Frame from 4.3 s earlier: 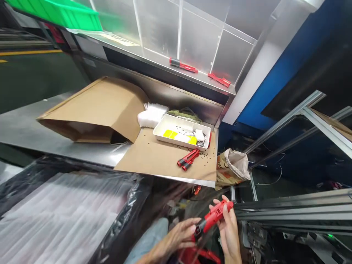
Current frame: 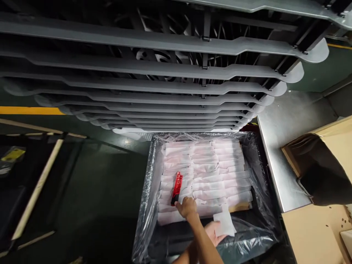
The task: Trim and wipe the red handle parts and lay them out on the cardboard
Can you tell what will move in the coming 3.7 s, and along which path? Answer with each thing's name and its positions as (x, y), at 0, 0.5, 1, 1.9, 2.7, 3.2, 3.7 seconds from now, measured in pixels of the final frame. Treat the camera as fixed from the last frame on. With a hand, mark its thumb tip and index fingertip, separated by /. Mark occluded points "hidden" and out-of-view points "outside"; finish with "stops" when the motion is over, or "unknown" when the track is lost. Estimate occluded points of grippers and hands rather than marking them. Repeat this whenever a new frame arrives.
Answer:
red handle part with black grip: (177, 188) (179, 185) (276, 248) outside outside outside outside
white foam sleeve: hidden (217, 224) (260, 218) (304, 220) (339, 251) (342, 249) (323, 253)
right hand: (173, 201)/(180, 201) (173, 197)/(177, 198) outside outside outside outside outside

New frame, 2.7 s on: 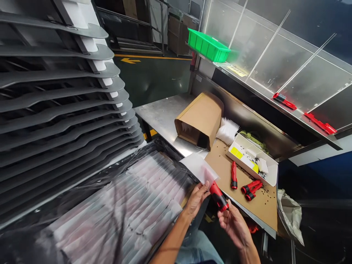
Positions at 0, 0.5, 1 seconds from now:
red handle part with black grip: (215, 191) (213, 190) (207, 192)
white foam sleeve: (199, 169) (197, 166) (196, 175)
left hand: (210, 182)/(209, 183) (198, 170)/(201, 165) (196, 170)/(204, 169)
right hand: (228, 202)/(222, 207) (223, 199)/(218, 202) (215, 191)/(209, 200)

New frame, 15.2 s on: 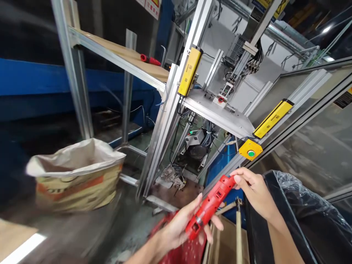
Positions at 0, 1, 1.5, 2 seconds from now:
plain red handle shell: (211, 205) (203, 212) (192, 197) (191, 196)
left hand: (205, 191)/(224, 210) (206, 198)/(223, 215) (193, 192)/(209, 191) (191, 192)/(205, 190)

